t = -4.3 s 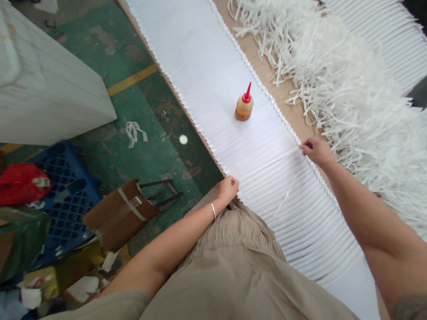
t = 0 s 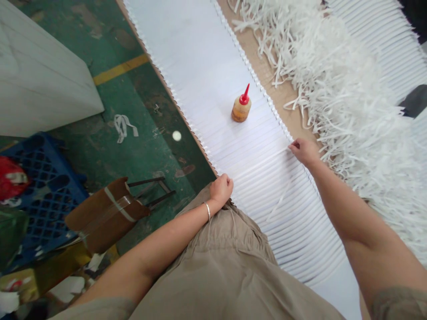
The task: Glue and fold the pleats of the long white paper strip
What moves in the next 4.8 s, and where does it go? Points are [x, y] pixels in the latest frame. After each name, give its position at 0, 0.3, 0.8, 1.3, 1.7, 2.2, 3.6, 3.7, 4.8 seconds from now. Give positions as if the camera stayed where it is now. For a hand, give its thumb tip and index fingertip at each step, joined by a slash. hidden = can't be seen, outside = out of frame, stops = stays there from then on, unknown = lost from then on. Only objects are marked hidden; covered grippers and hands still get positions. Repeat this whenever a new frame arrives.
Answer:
thin white strip: hidden hidden [303, 118] [298, 160] [266, 194] [262, 188] [261, 159] [261, 159] [256, 161]
left hand: [230, 181]/[229, 185] [229, 181]/[229, 183] [224, 184]/[226, 183] [252, 190]/[260, 185] [245, 193]/[242, 199] [251, 194]/[257, 184] [228, 179]/[227, 182] stops
right hand: [290, 147]/[292, 148] [288, 147]/[290, 148] [303, 132]/[304, 126] [295, 180]/[295, 182] [289, 196]/[296, 202] [272, 187]/[280, 189] [292, 142]/[295, 143] [291, 142]/[294, 143] [285, 144]/[286, 145]

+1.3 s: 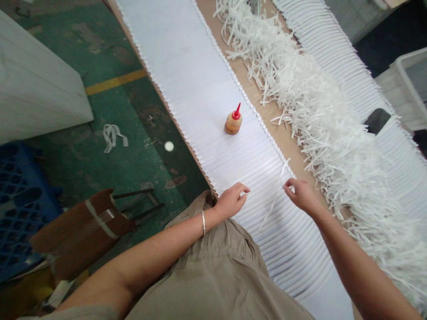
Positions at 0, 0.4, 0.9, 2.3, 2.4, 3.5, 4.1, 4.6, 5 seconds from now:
thin white strip: [286, 169] [257, 201] [254, 195] [252, 168] [252, 168] [248, 171] [249, 170] [249, 169] hidden
left hand: [245, 197]/[252, 193] [238, 201]/[235, 207] [244, 201]/[249, 192] [221, 188]/[220, 192] [221, 188]/[220, 192] [221, 188]/[220, 191] [220, 188]/[219, 191] stops
right hand: [284, 187]/[284, 190] [279, 202]/[285, 208] [263, 194]/[270, 196] [279, 153]/[283, 154] [279, 153]/[282, 154] [274, 155]/[275, 156] [274, 155]/[275, 156] [285, 147]/[285, 147] [279, 126]/[280, 127]

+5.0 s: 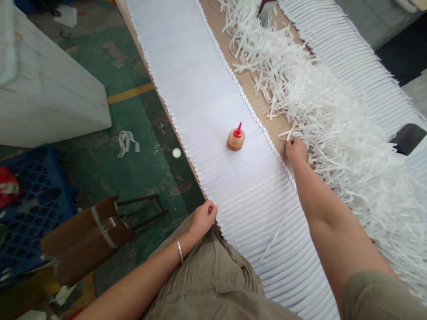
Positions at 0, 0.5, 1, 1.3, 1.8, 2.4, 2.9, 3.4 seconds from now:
thin white strip: [291, 132] [291, 132] [297, 171] [273, 218] [253, 194] [254, 186] [250, 184] [249, 186]
left hand: [217, 207]/[215, 213] [227, 210]/[225, 216] [251, 217]/[258, 211] [259, 227]/[258, 232] [219, 206]/[219, 211] [219, 202]/[218, 206] stops
right hand: [288, 142]/[289, 143] [288, 145]/[290, 140] [288, 196]/[287, 199] [292, 218]/[292, 221] [286, 180]/[290, 186] [286, 170]/[289, 173] [282, 168]/[283, 170] [279, 168]/[280, 169]

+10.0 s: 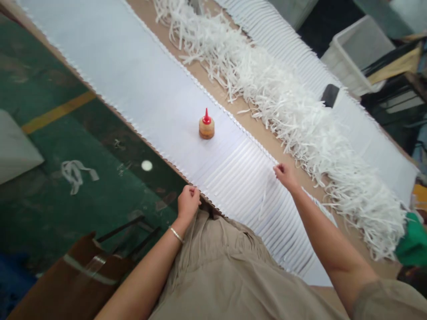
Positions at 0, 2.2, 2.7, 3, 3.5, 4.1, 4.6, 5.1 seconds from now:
folded black pad: [330, 95] [337, 98] [332, 88] [380, 112] [386, 274] [328, 260] [318, 274] [323, 243]
left hand: [198, 189]/[197, 192] [335, 112]/[330, 105] [330, 92]/[325, 92] [376, 117]/[372, 113] [367, 282]/[355, 267] [303, 269]/[294, 256] [302, 267]/[292, 257] [296, 263]/[286, 254]

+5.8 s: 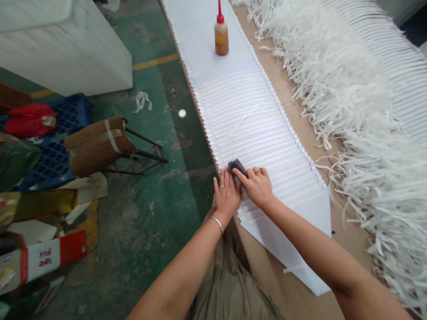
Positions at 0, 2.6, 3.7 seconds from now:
folded black pad: [238, 171] [262, 92] [243, 60]
left hand: [239, 185]/[232, 169] [206, 115]/[203, 102] [200, 99]/[195, 87]
right hand: [248, 177]/[239, 164] [267, 88]/[272, 84] [244, 74]/[241, 67]

